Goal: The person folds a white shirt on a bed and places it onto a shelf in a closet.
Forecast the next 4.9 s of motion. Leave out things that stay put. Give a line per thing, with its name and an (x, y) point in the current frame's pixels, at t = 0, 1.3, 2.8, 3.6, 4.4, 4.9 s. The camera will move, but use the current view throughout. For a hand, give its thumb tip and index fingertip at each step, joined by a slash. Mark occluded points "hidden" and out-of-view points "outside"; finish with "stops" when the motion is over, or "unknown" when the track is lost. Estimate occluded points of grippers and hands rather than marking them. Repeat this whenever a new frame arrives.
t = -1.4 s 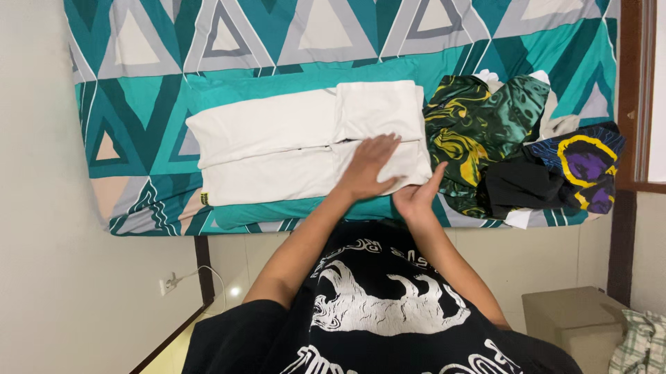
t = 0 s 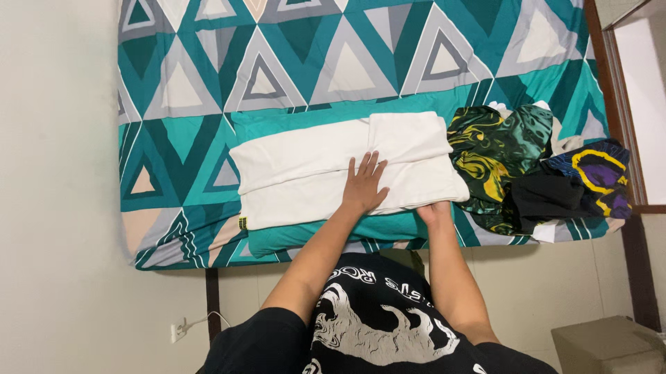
white Sadex T-shirt: (349, 170) (350, 167) (282, 167) (284, 175) (275, 178) (278, 175)
left hand: (387, 189)/(384, 160) (410, 168)/(401, 143) (267, 158)/(288, 142) (246, 207)/(265, 202) (258, 227)/(264, 225) (251, 223)/(257, 220)
right hand: (442, 171)/(426, 162) (433, 147)/(419, 141) (284, 178)/(287, 149) (247, 184)/(243, 163) (238, 139)/(243, 135) (242, 136)/(250, 133)

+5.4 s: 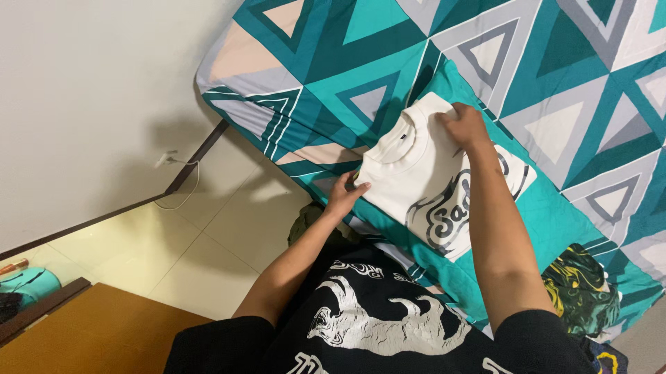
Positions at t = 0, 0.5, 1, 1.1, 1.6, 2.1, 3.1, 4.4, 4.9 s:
white Sadex T-shirt: (439, 179) (442, 179) (464, 181) (483, 182) (592, 233) (602, 319) (550, 266) (476, 205) (481, 206)
left hand: (369, 185)/(353, 171) (368, 185)/(363, 183) (385, 179)/(383, 160) (395, 176)/(396, 153) (498, 179)/(503, 154) (557, 208)/(565, 177) (555, 236)/(554, 220) (464, 150)/(459, 126) (464, 147)/(456, 129)
right hand: (439, 115)/(450, 111) (440, 114)/(449, 121) (524, 126)/(516, 131) (563, 141)/(554, 139) outside outside (602, 267)/(621, 255) (529, 217)/(539, 210) (533, 221)/(532, 223)

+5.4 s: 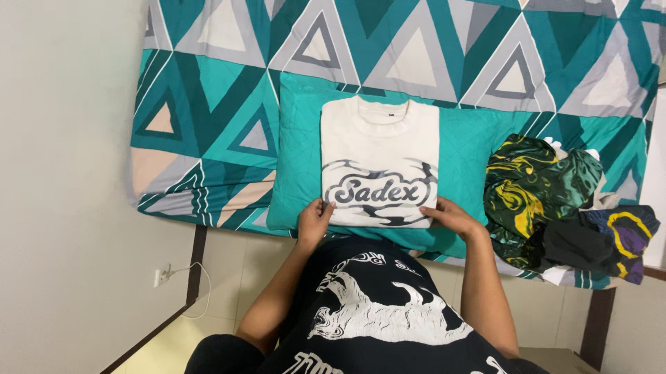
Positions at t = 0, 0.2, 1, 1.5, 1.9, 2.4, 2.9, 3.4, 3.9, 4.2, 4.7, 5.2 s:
white Sadex T-shirt: (380, 163) (379, 164) (376, 164) (376, 162) (377, 160) (381, 156) (384, 173) (384, 209) (442, 271) (499, 329) outside outside
left hand: (333, 203)/(326, 204) (330, 204)/(324, 204) (323, 184)/(322, 184) (328, 126)/(330, 135) (332, 106)/(335, 112) (330, 101)/(334, 105) (324, 126)/(326, 118) (326, 160)/(332, 149) (382, 208)/(394, 197) (453, 255)/(466, 248) (569, 332)/(562, 318) (644, 369)/(635, 357)
right hand: (421, 208)/(421, 204) (421, 214)/(418, 207) (431, 185)/(424, 185) (435, 134)/(425, 138) (427, 111)/(420, 116) (440, 111)/(434, 112) (458, 145)/(457, 147) (462, 219)/(473, 216) (515, 322)/(522, 318) outside outside outside

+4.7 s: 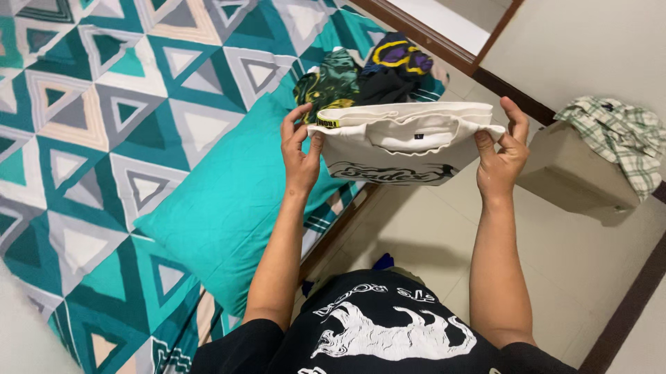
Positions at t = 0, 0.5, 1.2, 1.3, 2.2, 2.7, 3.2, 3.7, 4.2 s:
white Sadex T-shirt: (401, 143) (460, 123) (479, 56) (484, 49) outside outside outside outside outside
left hand: (322, 131)/(324, 130) (383, 98)/(383, 99) (415, 27)/(412, 28) (420, 20)/(417, 21) outside outside outside outside outside
right hand: (474, 129)/(476, 125) (544, 110)/(538, 112) (551, 56)/(548, 63) (556, 50)/(553, 55) outside outside outside outside outside

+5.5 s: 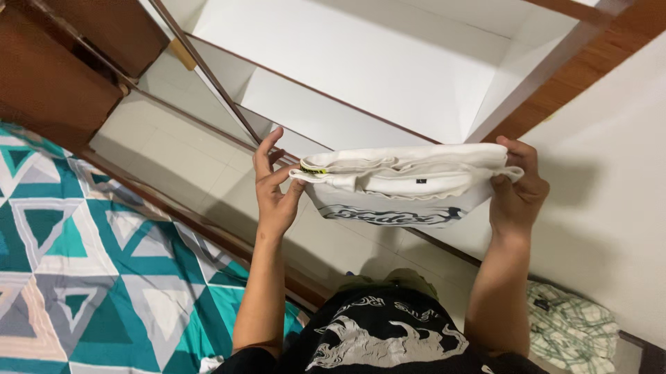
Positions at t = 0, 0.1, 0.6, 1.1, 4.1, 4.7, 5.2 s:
white Sadex T-shirt: (401, 187) (398, 181) (434, 147) (471, 110) hidden outside outside
left hand: (310, 177)/(312, 168) (306, 167)/(309, 158) (328, 135)/(336, 116) (352, 73)/(360, 63) unknown
right hand: (498, 176)/(495, 161) (496, 172)/(496, 155) (553, 145)/(542, 132) (603, 104)/(605, 104) unknown

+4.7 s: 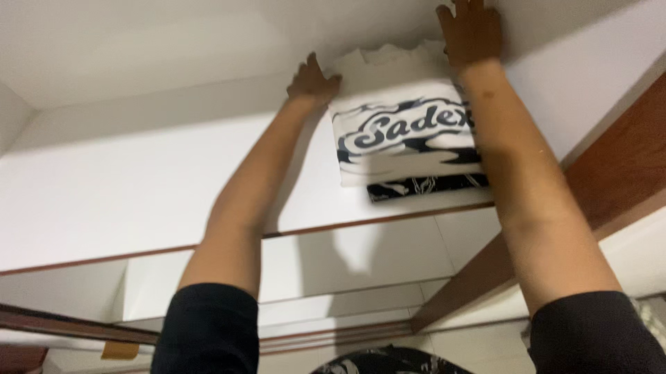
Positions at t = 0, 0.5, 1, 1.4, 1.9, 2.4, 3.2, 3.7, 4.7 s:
folded black printed shirt: (427, 187) (427, 187) (427, 187) (427, 187) (427, 187) (413, 179) (451, 172) (435, 171) (428, 177)
left hand: (341, 76)/(311, 50) (375, 191)/(364, 163) (346, 184)/(345, 163) (344, 157)/(346, 148) (423, 211)/(435, 195) (444, 230)/(455, 186) (447, 241)/(445, 172) (404, 202)/(395, 169) (410, 197)/(424, 178)
right hand: (440, 40)/(442, 9) (495, 104)/(480, 100) (507, 163)/(487, 142) (513, 155)/(493, 133) (460, 179)/(445, 140) (461, 163)/(441, 141) (477, 163)/(460, 145) (514, 168)/(485, 135) (493, 177)/(480, 142)

